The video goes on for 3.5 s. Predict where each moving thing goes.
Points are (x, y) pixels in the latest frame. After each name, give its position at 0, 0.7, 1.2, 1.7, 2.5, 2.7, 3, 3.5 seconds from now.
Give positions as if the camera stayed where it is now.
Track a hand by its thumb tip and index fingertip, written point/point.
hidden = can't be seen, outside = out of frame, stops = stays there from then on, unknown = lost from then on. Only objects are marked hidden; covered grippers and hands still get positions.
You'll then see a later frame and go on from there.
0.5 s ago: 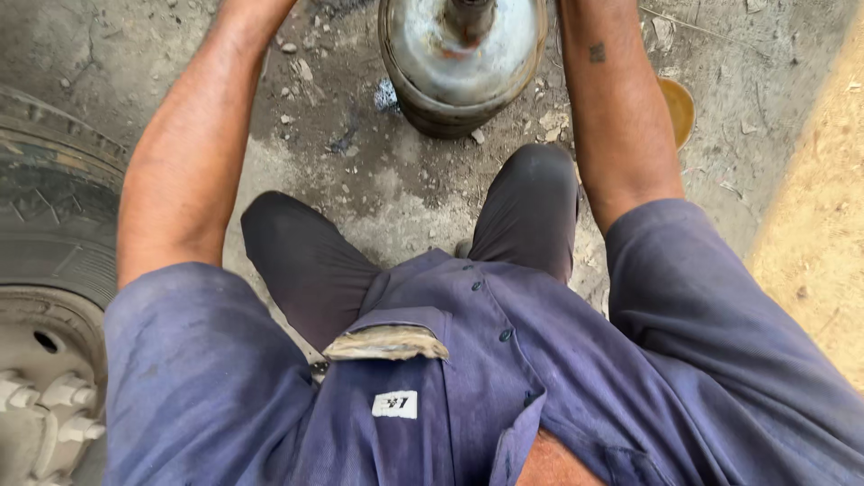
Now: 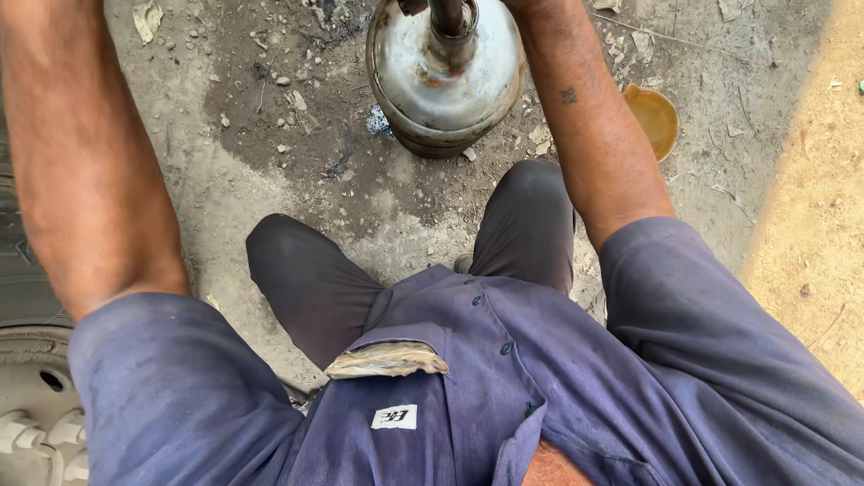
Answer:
red pump crank with black grip: hidden (369, 68) outside outside (362, 32) (386, 26) outside outside

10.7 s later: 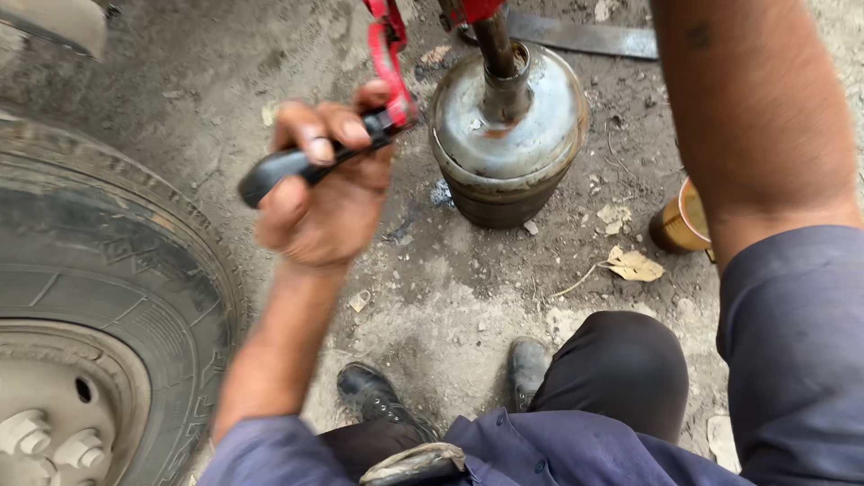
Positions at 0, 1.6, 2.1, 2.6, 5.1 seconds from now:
red pump crank with black grip: (386, 65) hidden hidden (368, 4) hidden

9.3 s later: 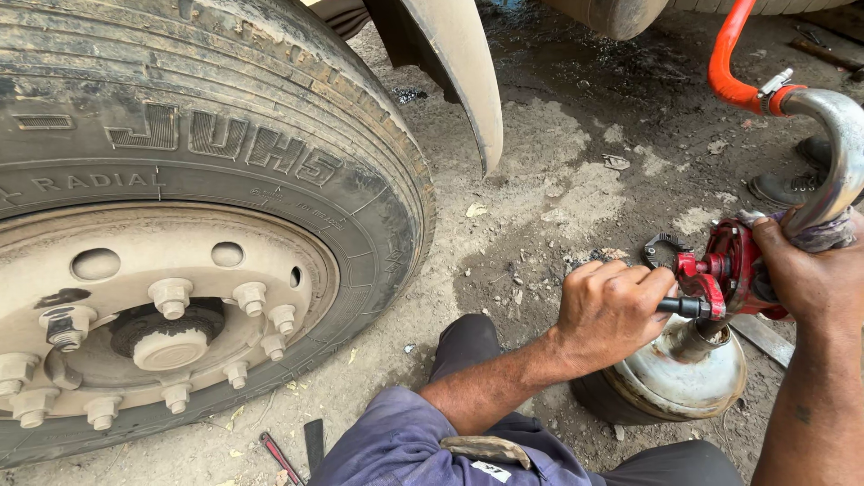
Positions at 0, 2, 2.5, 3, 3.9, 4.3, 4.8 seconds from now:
red pump crank with black grip: (707, 283) (625, 276) (642, 248) (666, 210) (662, 325) (628, 309) (637, 251)
red rotary pump with curved metal spout: (745, 267) hidden hidden (729, 288) (747, 296) (742, 294) (745, 287)
left hand: (669, 294)/(654, 291) (606, 274)/(603, 273) unknown

